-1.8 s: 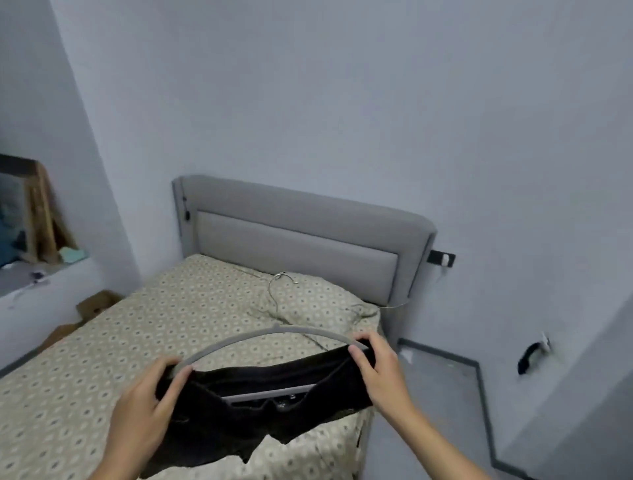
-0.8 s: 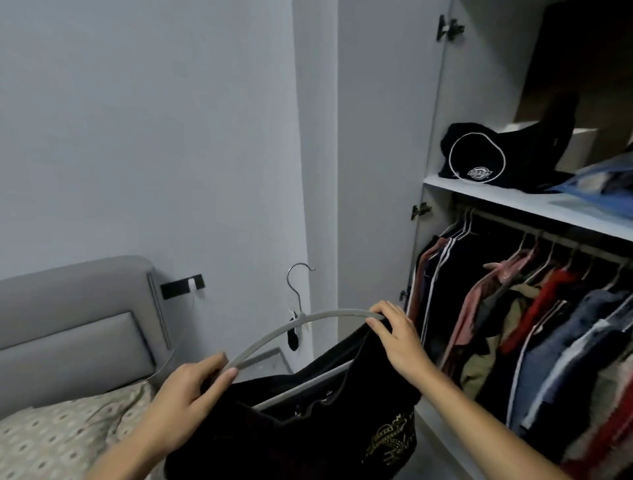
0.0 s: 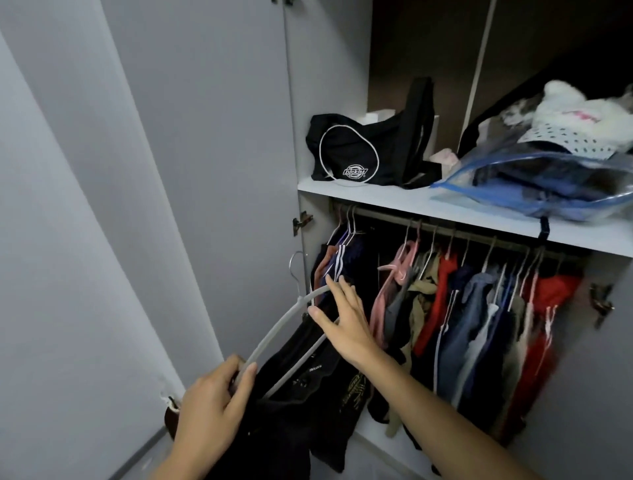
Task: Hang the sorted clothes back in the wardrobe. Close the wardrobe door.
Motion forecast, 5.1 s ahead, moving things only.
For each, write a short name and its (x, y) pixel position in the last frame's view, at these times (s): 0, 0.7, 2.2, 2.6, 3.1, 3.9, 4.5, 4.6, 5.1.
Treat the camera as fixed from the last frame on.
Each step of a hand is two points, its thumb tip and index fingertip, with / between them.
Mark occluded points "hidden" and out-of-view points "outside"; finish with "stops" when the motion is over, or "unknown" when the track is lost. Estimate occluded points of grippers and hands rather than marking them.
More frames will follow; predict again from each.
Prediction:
black garment on grey hanger: (292, 411) (319, 337) (344, 312) (343, 315) (342, 317) (348, 315) stops
white wardrobe door with black handle: (598, 406) (598, 406) (598, 406) (598, 406) (598, 406) (598, 406) (598, 406) (598, 406) outside
left hand: (255, 364)/(238, 388) (296, 292)/(287, 305) (349, 249)/(344, 258) (345, 252)/(342, 260) (343, 257)/(337, 253) (343, 278)/(342, 265) (484, 338)/(484, 295) (583, 362)/(587, 301) unknown
right hand: (310, 306)/(327, 274) (323, 260)/(339, 241) (362, 231)/(374, 223) (358, 233)/(369, 226) (357, 239)/(369, 231) (385, 288)/(402, 270) (477, 401)/(507, 368) (520, 447)/(541, 410) outside

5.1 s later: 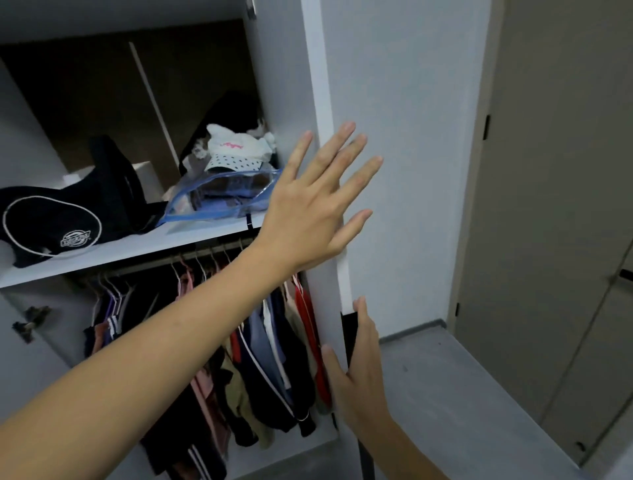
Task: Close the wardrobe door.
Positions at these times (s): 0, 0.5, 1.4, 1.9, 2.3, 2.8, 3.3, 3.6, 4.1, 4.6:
white wardrobe door with black handle: (321, 267) (264, 265) (168, 222) (137, 219) (100, 219) stops
plain white wardrobe door: (25, 371) (25, 371) (25, 371) (25, 371) (25, 371) (25, 371) (25, 371) outside outside outside
left hand: (365, 202)/(367, 153) (250, 214)/(248, 166) (136, 204)/(128, 170) (141, 201)/(132, 168) (113, 219)/(109, 186) outside outside outside outside (118, 308)/(65, 291)
right hand: (327, 338)/(363, 299) (263, 353)/(266, 320) (162, 282)/(164, 290) (165, 272)/(166, 279) (160, 282)/(166, 274) (41, 313)/(41, 297) outside outside outside (59, 245)/(39, 192)

